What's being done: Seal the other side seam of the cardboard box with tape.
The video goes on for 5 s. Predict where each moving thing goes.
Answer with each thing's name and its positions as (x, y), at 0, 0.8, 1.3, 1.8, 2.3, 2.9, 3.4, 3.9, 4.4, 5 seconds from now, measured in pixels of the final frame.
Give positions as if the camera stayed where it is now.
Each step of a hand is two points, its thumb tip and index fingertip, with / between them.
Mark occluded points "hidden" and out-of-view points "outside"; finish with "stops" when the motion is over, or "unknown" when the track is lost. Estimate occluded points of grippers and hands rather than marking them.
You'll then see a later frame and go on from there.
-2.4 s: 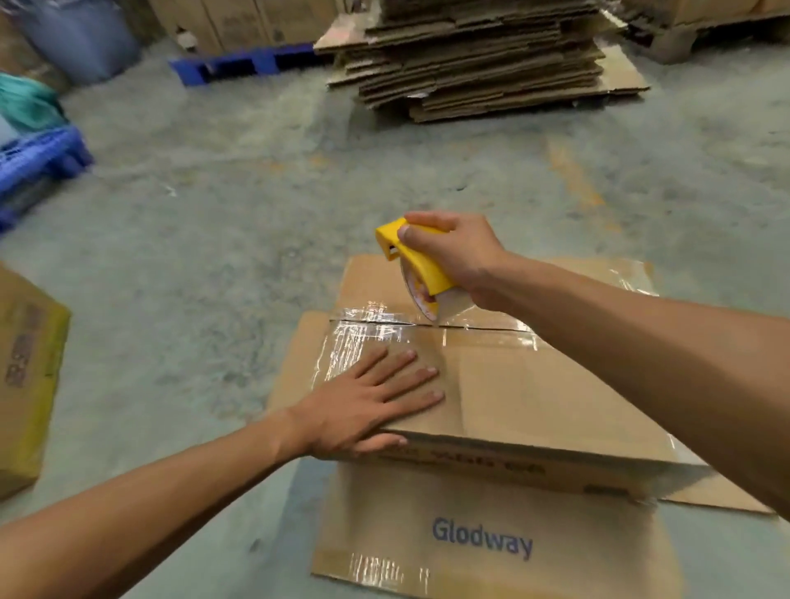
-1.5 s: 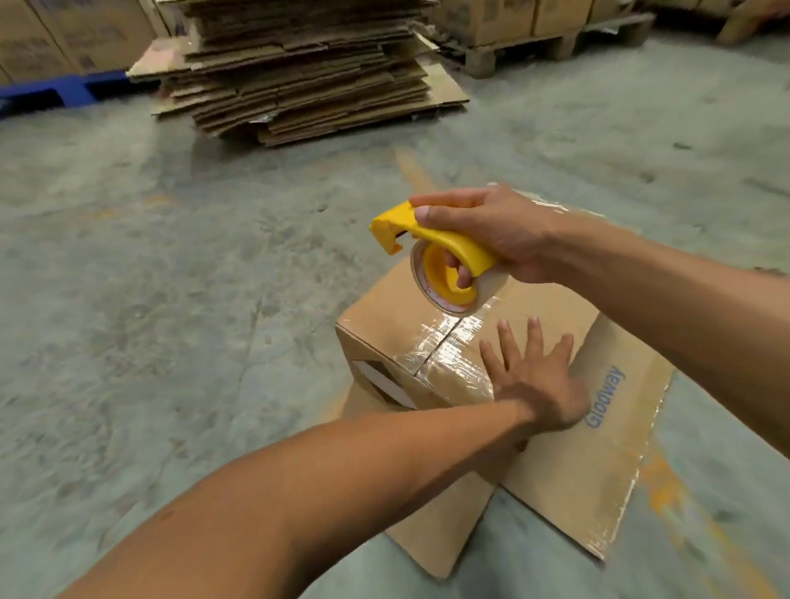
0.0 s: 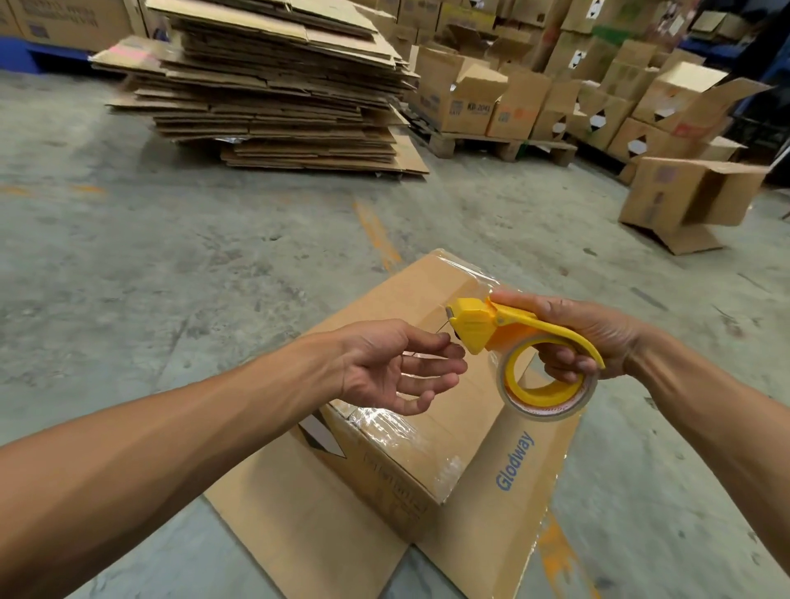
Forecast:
yellow tape cutter with tape roll: (531, 352) (443, 385) (376, 391) (368, 393) (364, 395) (362, 401) (369, 407) (515, 522) (583, 593) (550, 582)
left hand: (453, 347)/(462, 357) (309, 335)/(307, 350) (291, 321)/(280, 339) (289, 329)/(283, 348) (290, 336)/(282, 356) (265, 319)/(266, 310) (348, 341)/(353, 322) (346, 353)/(356, 321) (347, 357)/(356, 323) (349, 359)/(358, 325)
right hand: (544, 303)/(485, 297) (437, 360)/(408, 344) (362, 363)/(350, 349) (347, 367)/(338, 353) (343, 372)/(335, 357) (344, 374)/(339, 362) (342, 376)/(337, 359) (489, 488)/(466, 460) (552, 547)/(520, 511) (512, 523)/(487, 501)

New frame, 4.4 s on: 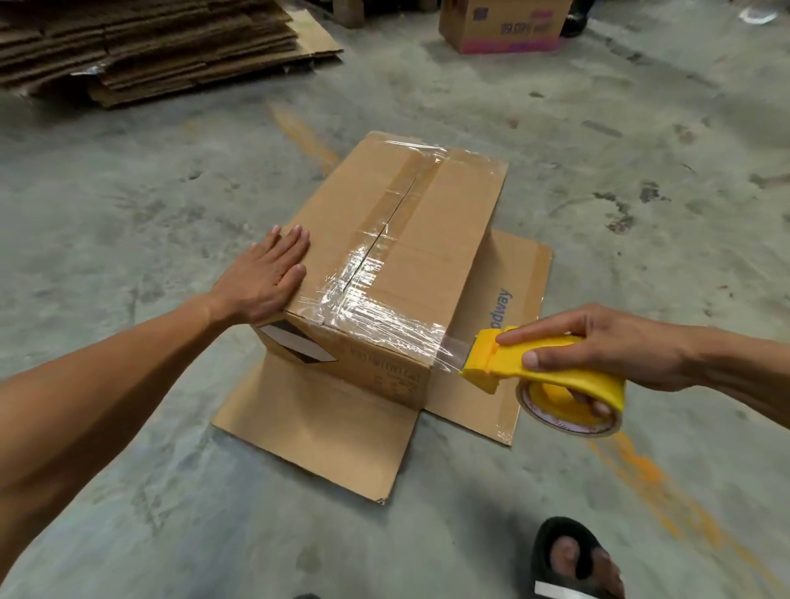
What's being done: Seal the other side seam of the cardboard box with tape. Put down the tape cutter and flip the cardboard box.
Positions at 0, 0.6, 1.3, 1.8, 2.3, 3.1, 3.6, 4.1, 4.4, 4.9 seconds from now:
brown cardboard box with blue print: (383, 277) (383, 277) (378, 276) (352, 269) (277, 270) (279, 260) (277, 267) (239, 235) (114, 65) (197, 227)
yellow tape cutter with tape roll: (552, 378) (527, 383) (544, 305) (523, 303) (406, 348) (329, 398) stops
left hand: (305, 267)/(305, 232) (307, 268)/(307, 233) (463, 352)/(459, 288) (370, 344)/(407, 300) (134, 341)/(153, 282) (118, 327)/(105, 301) (143, 258)/(97, 249) (94, 252)/(31, 227) outside (87, 332)/(22, 311)
right hand: (530, 363)/(498, 345) (495, 357)/(471, 350) (501, 291)/(494, 288) (483, 290)/(475, 287) (393, 341)/(365, 341) (288, 366)/(278, 379) (347, 198)/(370, 173) (323, 159)/(346, 130) (296, 112)/(343, 34) (344, 199)/(348, 173)

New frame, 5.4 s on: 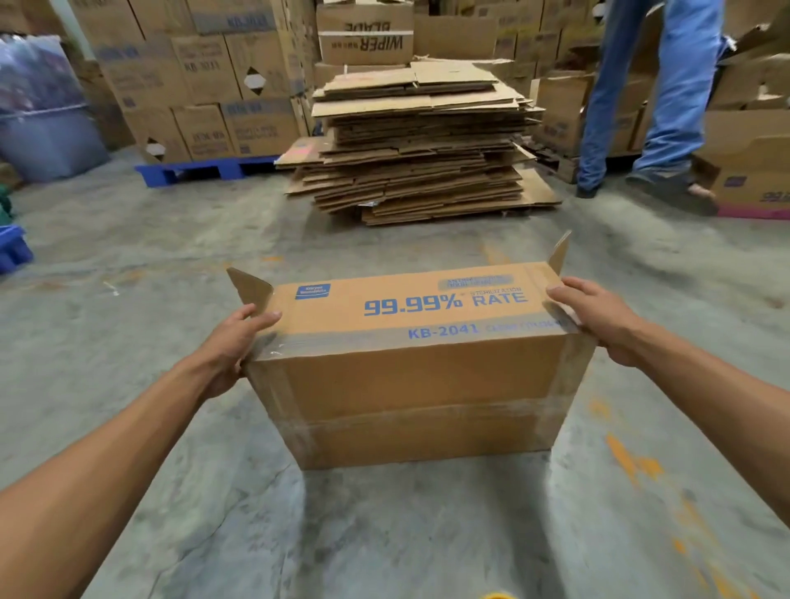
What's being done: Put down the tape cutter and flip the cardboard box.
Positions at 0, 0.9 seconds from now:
brown cardboard box with blue print: (417, 361) (406, 331)
left hand: (285, 310)/(269, 306) (292, 367)/(246, 321)
right hand: (545, 289)/(551, 278) (525, 358)/(565, 287)

